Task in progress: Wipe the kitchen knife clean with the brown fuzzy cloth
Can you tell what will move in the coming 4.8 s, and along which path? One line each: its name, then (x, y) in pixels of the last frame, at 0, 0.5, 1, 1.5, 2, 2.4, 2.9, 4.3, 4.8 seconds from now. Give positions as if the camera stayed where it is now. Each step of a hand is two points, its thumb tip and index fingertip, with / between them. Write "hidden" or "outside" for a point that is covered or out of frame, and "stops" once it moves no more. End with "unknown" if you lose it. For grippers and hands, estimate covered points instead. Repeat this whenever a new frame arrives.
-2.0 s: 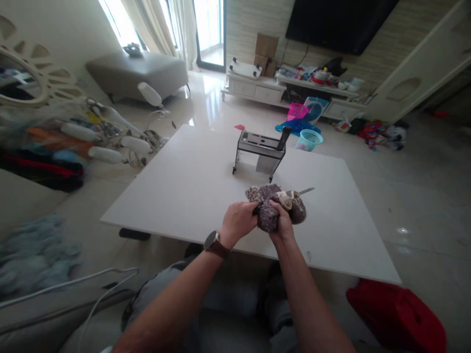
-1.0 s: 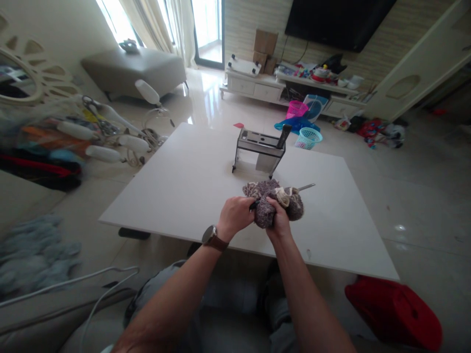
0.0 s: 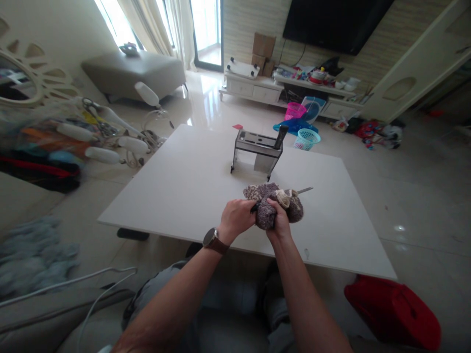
brown fuzzy cloth: (274, 203) (273, 202) (273, 203) (306, 198) (273, 199) (273, 201) (319, 201) (321, 198) (277, 198)
right hand: (268, 199)/(268, 196) (267, 198)/(267, 195) (268, 198)/(268, 195) (301, 193)/(303, 187) (268, 197)/(270, 193) (266, 198)/(270, 194) (314, 194)/(316, 189) (317, 191)/(320, 188) (273, 195)/(276, 190)

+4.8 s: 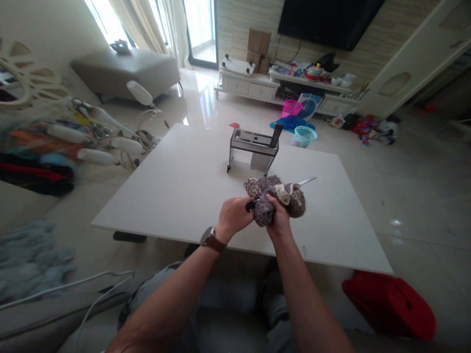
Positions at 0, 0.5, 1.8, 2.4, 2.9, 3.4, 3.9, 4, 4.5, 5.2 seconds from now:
black-handled honing steel rod: (278, 194) (283, 196) (286, 192) (281, 198) (281, 196) (270, 186) (241, 160) (239, 158) (204, 155) (270, 166)
brown fuzzy cloth: (274, 197) (284, 195) (288, 193) (320, 199) (285, 196) (329, 204) (280, 189) (274, 190) (245, 190) (250, 192)
left hand: (252, 208)/(250, 211) (255, 209)/(253, 212) (266, 212)/(260, 218) (261, 212)/(258, 218) (257, 208)/(253, 214) (249, 203)/(243, 208) (253, 188)/(249, 193) (254, 189)/(246, 196) (241, 188)/(231, 195) (256, 202)/(254, 205)
right hand: (269, 194)/(273, 189) (277, 192)/(282, 189) (279, 194)/(287, 188) (316, 192)/(317, 188) (279, 193)/(284, 189) (327, 196)/(329, 190) (284, 194)/(283, 185) (280, 195)/(278, 186) (275, 198)/(285, 197) (253, 197)/(256, 200)

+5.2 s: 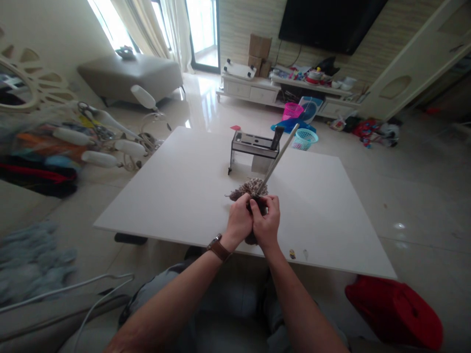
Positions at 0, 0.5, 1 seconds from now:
black-handled honing steel rod: (271, 169) (310, 167) (243, 183)
brown fuzzy cloth: (250, 194) (245, 200) (228, 179)
left hand: (256, 205)/(254, 208) (239, 196)/(237, 192) (229, 185)/(226, 174)
right hand: (253, 200)/(256, 202) (293, 195)/(293, 196) (250, 207)/(250, 207)

